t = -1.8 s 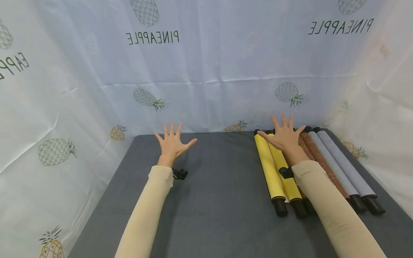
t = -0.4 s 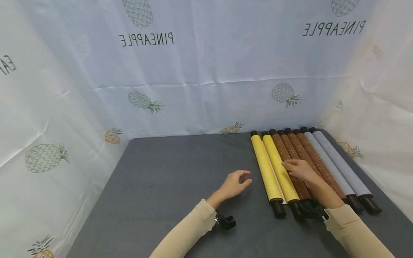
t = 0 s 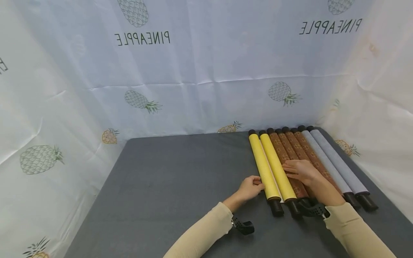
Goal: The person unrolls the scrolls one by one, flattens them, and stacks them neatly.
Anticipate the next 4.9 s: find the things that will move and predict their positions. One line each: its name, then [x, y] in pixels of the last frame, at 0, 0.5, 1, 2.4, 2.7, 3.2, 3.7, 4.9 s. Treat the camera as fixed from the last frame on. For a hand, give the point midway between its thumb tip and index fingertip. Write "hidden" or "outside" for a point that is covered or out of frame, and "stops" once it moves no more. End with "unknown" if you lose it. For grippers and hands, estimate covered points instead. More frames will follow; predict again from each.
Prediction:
yellow scroll: [271, 168] [272, 168] [271, 167] [243, 168] [233, 169] [221, 170] stops
left hand: [266, 184] [273, 185] [272, 183] [241, 186] [230, 187] [216, 188] [212, 187] [210, 184]
right hand: [289, 162] [286, 165] [283, 168] [254, 178] [243, 180] [231, 180] stops

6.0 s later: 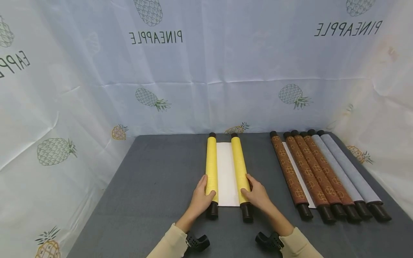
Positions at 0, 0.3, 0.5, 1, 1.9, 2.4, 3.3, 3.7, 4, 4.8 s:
left hand: [209, 185] [209, 184] [210, 186] [208, 186] [204, 185] [200, 185] [195, 183] [193, 181] stops
right hand: [246, 184] [245, 184] [244, 185] [248, 186] [255, 184] [253, 184] [261, 182] stops

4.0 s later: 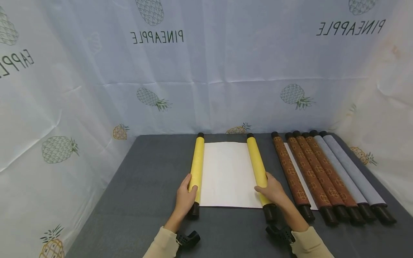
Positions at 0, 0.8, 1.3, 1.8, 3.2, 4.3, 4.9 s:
left hand: [191, 181] [193, 180] [191, 178] [189, 176] [185, 177] [178, 174] [179, 178]
right hand: [263, 182] [265, 184] [270, 182] [272, 180] [274, 182] [276, 183] [278, 186]

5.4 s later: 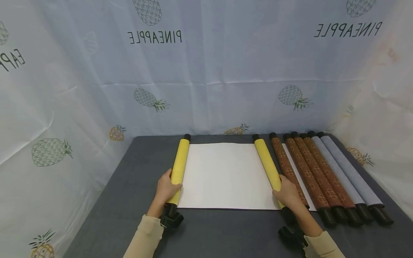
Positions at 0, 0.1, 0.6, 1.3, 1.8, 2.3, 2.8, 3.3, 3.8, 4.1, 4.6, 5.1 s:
yellow scroll: [225, 174] [225, 174] [223, 174] [216, 173] [216, 174] [217, 174] [216, 174] [216, 174] [215, 173] [215, 173] [211, 174] [210, 173]
left hand: [173, 179] [172, 179] [169, 179] [160, 177] [157, 176] [159, 177] [155, 178] [150, 177] [148, 177] [145, 178] [141, 178] [139, 178]

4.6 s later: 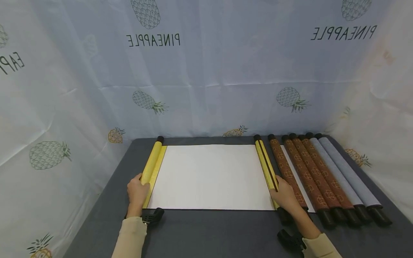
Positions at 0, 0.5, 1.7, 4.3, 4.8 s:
left hand: [139, 181] [137, 180] [135, 181] [304, 193] [295, 187]
right hand: [277, 185] [275, 188] [276, 185] [311, 182] [305, 182]

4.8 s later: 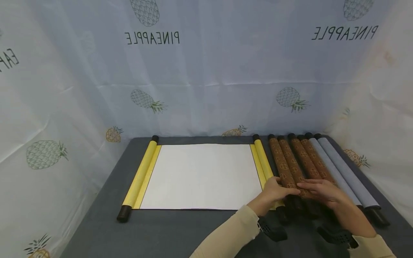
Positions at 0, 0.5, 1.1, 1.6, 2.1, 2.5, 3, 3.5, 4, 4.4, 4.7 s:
brown patterned scroll: [290, 171] [285, 163] [267, 151] [246, 147] [236, 152] [237, 151] stops
left hand: [294, 188] [284, 180] [262, 174] [242, 174] [233, 177] [234, 174] [236, 170] [229, 167] [228, 170] [225, 167] [225, 167]
right hand: [304, 183] [298, 178] [277, 171] [252, 170] [243, 174] [245, 173] [242, 168] [248, 165] [251, 164] [254, 164] [255, 164]

